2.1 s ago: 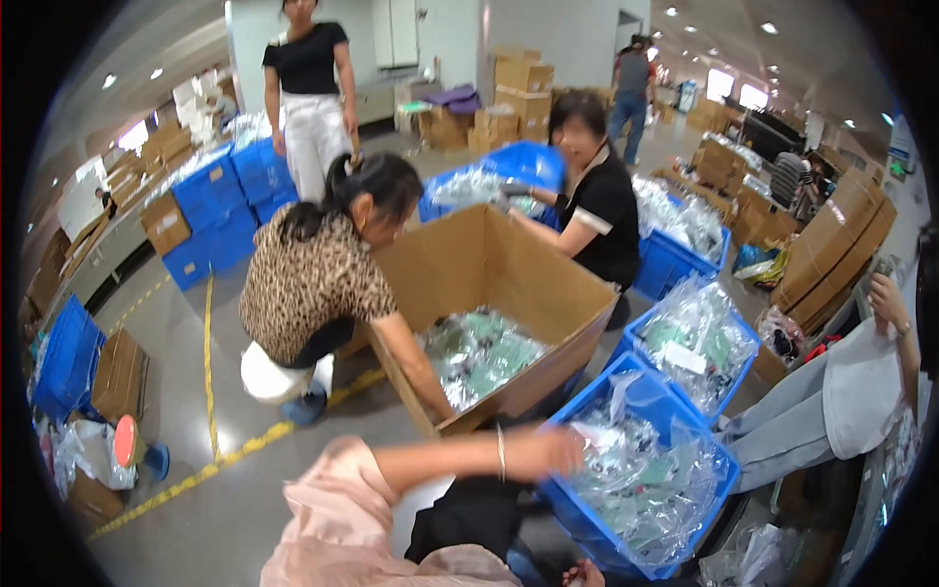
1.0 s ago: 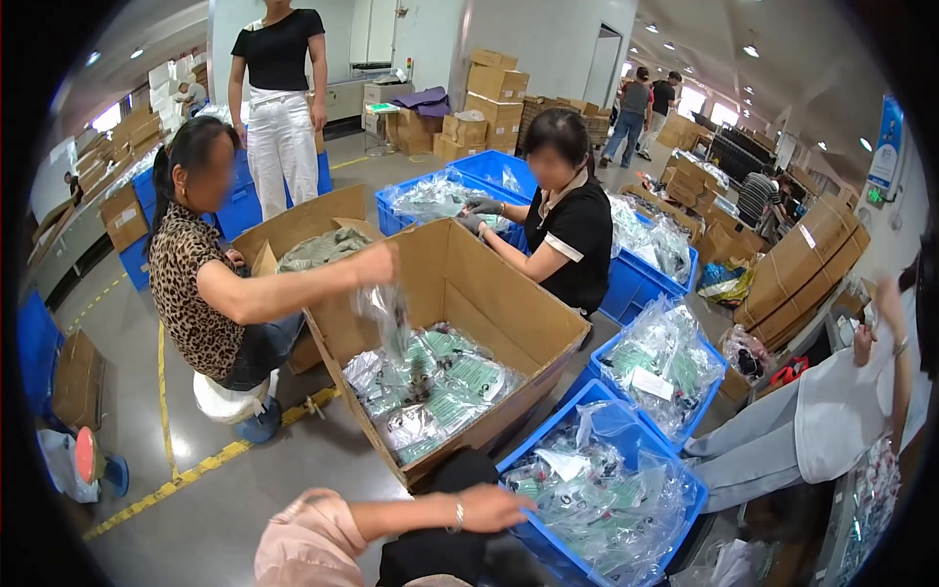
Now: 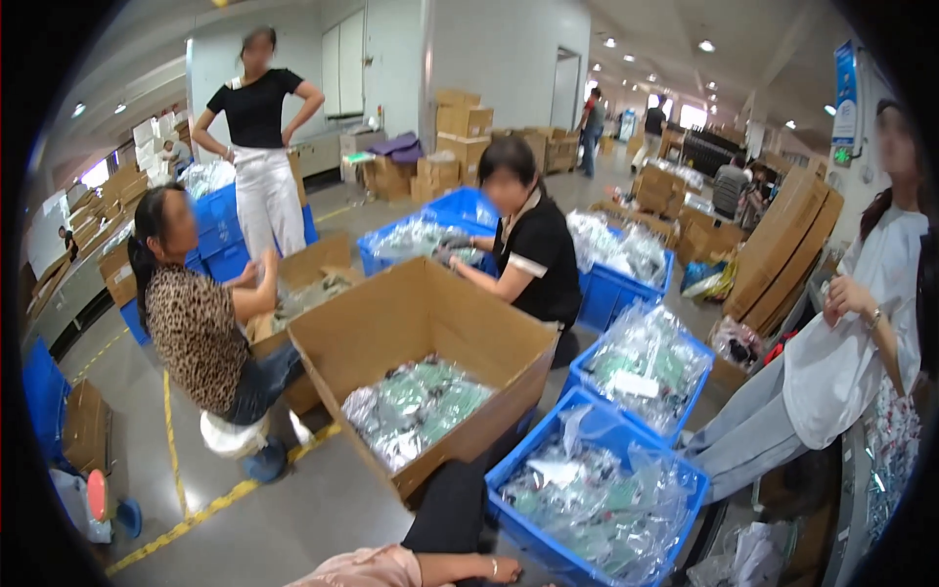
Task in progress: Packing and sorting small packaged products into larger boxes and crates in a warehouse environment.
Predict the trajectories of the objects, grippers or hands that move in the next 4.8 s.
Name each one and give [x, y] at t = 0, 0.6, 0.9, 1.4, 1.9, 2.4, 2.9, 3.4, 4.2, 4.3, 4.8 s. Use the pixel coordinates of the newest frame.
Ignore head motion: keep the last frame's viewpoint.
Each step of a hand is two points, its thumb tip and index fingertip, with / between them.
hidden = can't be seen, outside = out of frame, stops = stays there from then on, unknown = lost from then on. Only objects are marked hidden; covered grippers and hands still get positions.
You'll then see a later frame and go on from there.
clear plastic bag with green leaflet: hidden hidden hidden hidden [455, 485] [437, 493] [447, 450] [405, 411] [430, 371] [452, 370] [565, 475]
small nozzle bottle and red-capped tube: hidden hidden hidden hidden hidden hidden hidden hidden [463, 421] [492, 418] [631, 489]
left hand: [515, 580]/[514, 576] [518, 583]/[516, 577] [523, 578]/[523, 573] [476, 359]/[477, 362] [463, 467]/[457, 460] [474, 474]/[470, 471] [437, 418]/[429, 420] [426, 368]/[412, 367] [465, 299]/[468, 311] [485, 290]/[496, 308] [583, 387]/[598, 405]
right hand: [557, 586]/outside [585, 569]/[580, 571] [565, 569]/[562, 573] [574, 551]/[568, 560] [570, 562]/[565, 566] [545, 581]/[543, 584] [537, 586]/[534, 586] [541, 573]/[540, 571] [455, 362]/[458, 372] [492, 363]/[490, 368] [662, 445]/[659, 442]

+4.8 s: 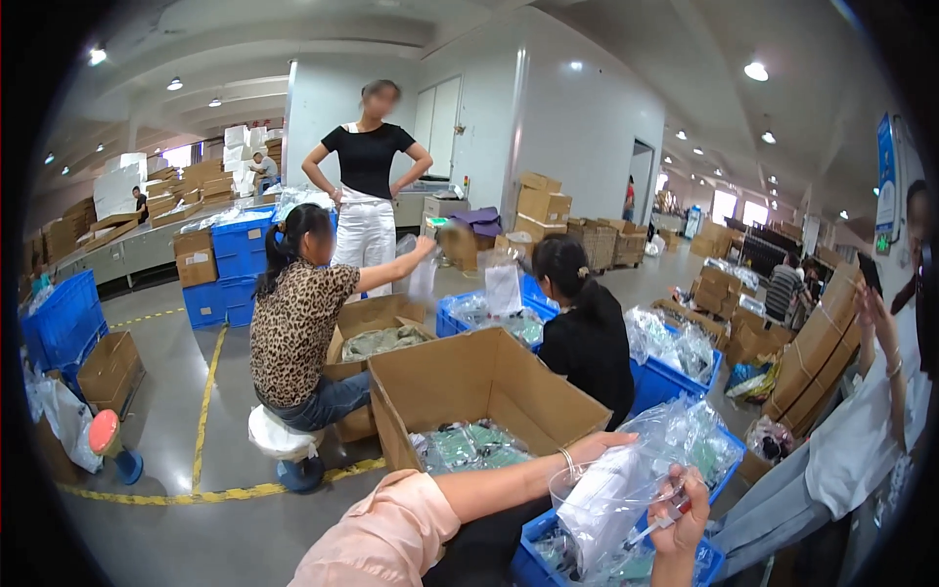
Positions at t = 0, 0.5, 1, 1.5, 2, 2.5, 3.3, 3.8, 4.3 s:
clear plastic bag with green leaflet: [616, 496] [606, 498] [609, 503] [628, 524] [654, 581] outside [661, 528] [637, 547] [652, 546]
small nozzle bottle and red-capped tube: [665, 515] [648, 512] [647, 526] [662, 561] outside outside hidden hidden hidden
left hand: [636, 437]/[645, 452] [608, 466]/[620, 474] [593, 470]/[595, 476] [596, 489]/[603, 494] [632, 557]/[618, 559] outside [657, 481]/[640, 494] [659, 524]/[663, 511] [645, 510]/[641, 516]
right hand: [693, 479]/[690, 477] [666, 485]/[656, 484] [667, 502]/[663, 504] [681, 537]/[680, 539] outside outside [704, 560]/[707, 545] [669, 573]/[666, 563] [651, 572]/[642, 577]

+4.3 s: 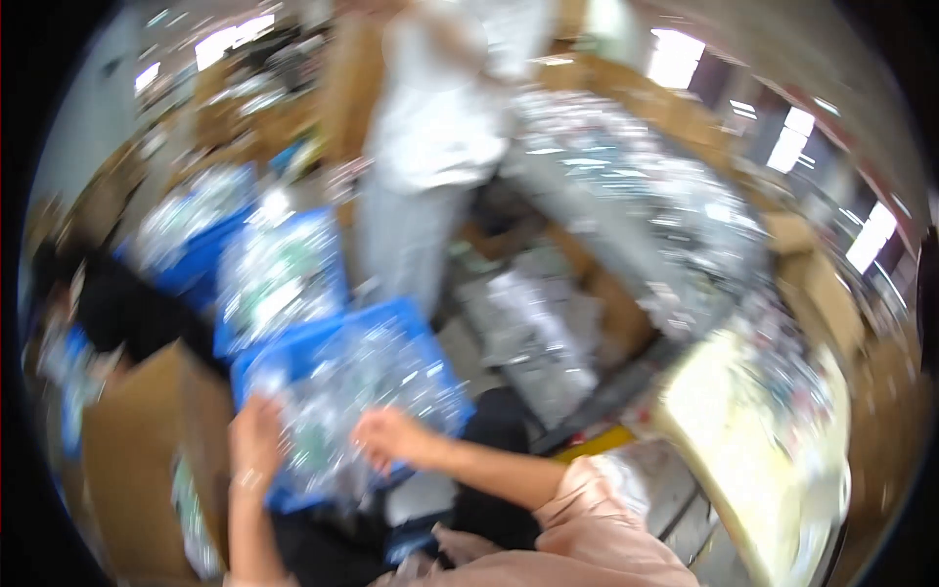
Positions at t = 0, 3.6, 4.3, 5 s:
clear plastic bag with green leaflet: [323, 426] [345, 437] [360, 415] [318, 404]
bunch of small white-nozzle bottles: hidden hidden [339, 412] [457, 391]
left hand: [277, 407]/[283, 414] [271, 418]/[273, 421] [299, 394]/[296, 400] [248, 372]/[248, 380]

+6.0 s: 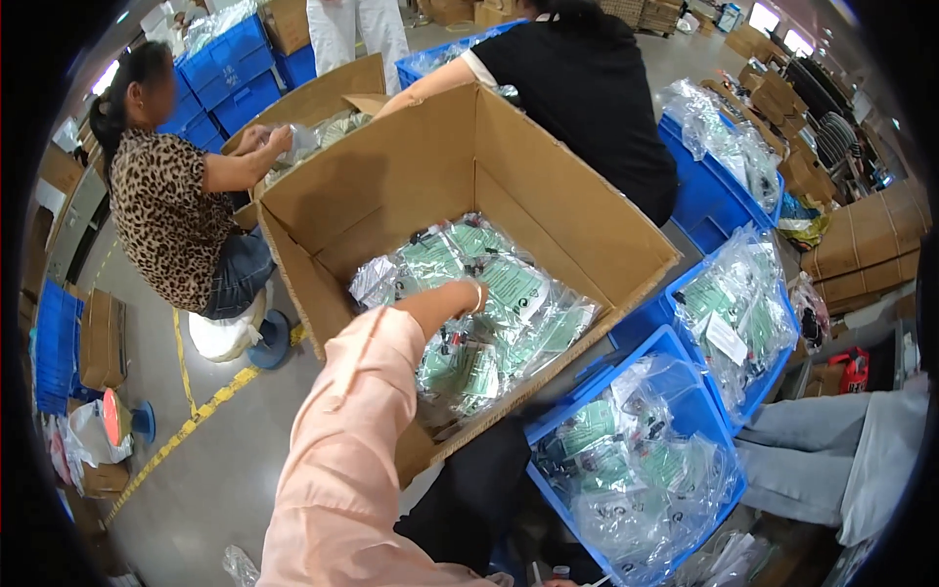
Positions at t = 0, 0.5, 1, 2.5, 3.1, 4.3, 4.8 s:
clear plastic bag with green leaflet: [455, 379] [466, 379] [478, 377] [723, 449] [686, 568] [641, 549] [736, 523]
bunch of small white-nozzle bottles: hidden hidden [547, 579] hidden [755, 575] hidden outside
left hand: [462, 315]/[461, 309] [480, 413]/[478, 402] [462, 371]/[462, 364] [871, 406]/[862, 388] [752, 582]/[750, 576] outside unknown

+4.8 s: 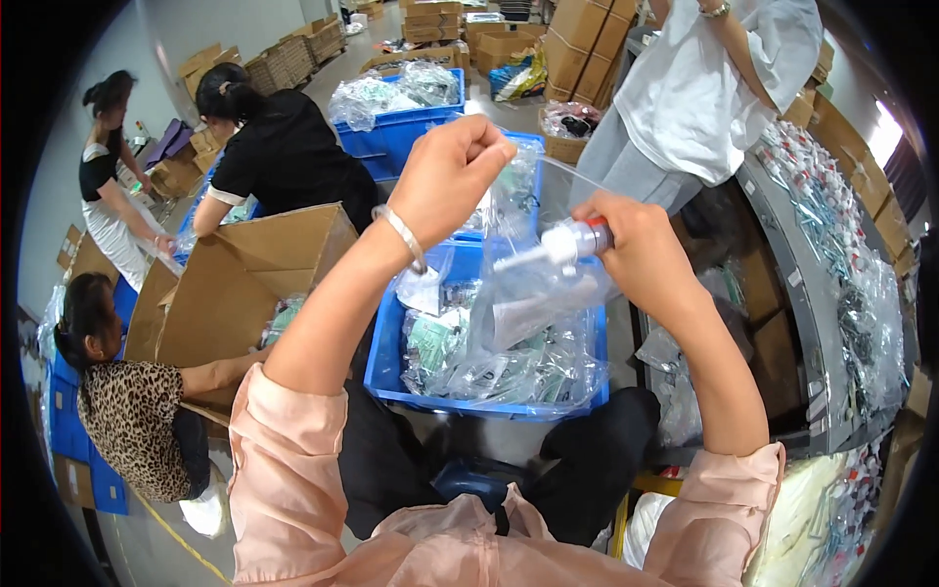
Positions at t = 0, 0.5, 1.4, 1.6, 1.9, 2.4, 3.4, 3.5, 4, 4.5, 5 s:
clear plastic bag with green leaflet: [536, 279] [492, 220] [507, 323] [507, 323] [507, 323] [507, 323] [507, 323] [507, 323] hidden hidden hidden
clear plastic bag with green leaflet: hidden hidden [334, 394] [334, 394] [338, 396] [335, 387] [227, 280] [248, 291] [386, 319] [404, 342] [409, 353]
bunch of small white-nozzle bottles: [575, 241] [540, 194] hidden hidden hidden [504, 427] hidden hidden [506, 392] [446, 320] [440, 339]
left hand: [507, 154]/[494, 162] [483, 163]/[475, 160] [322, 356]/[318, 357] [343, 409]/[343, 407] [390, 393]/[380, 397] [346, 370]/[348, 373] [203, 160]/[210, 196] [225, 161]/[224, 187] [365, 212]/[366, 234] [415, 265]/[409, 283] [409, 286]/[405, 304]
right hand: [599, 240]/[587, 221] [551, 208]/[544, 199] [549, 384]/[552, 384] [542, 392]/[547, 393] [542, 396]/[546, 405] [520, 401]/[523, 405] [513, 408]/[510, 410] [512, 402]/[509, 403] [499, 382]/[500, 378] [449, 326]/[441, 316] [439, 331]/[435, 325]

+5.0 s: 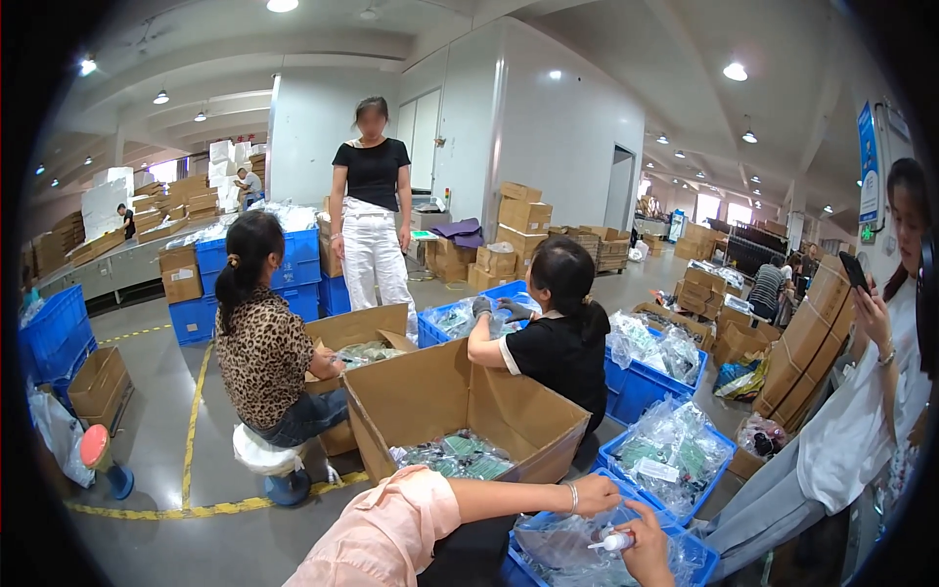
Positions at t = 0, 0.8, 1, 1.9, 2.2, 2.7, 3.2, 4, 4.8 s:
clear plastic bag with green leaflet: [572, 540] [606, 567] [599, 577] outside [587, 551] outside [582, 561] stops
clear plastic bag with green leaflet: hidden hidden hidden hidden hidden hidden hidden [480, 533] [484, 476]
bunch of small white-nozzle bottles: [618, 542] outside outside outside outside outside hidden hidden hidden
left hand: [622, 500]/[607, 509] [565, 549]/[559, 548] [589, 541]/[582, 538] [584, 554]/[578, 557] [594, 495]/[589, 506] [653, 553]/[656, 545] [592, 548]/[589, 549] [487, 515]/[485, 509] [481, 440]/[475, 446]
right hand: [620, 537]/[623, 531] outside outside outside/[573, 586] outside outside outside outside outside

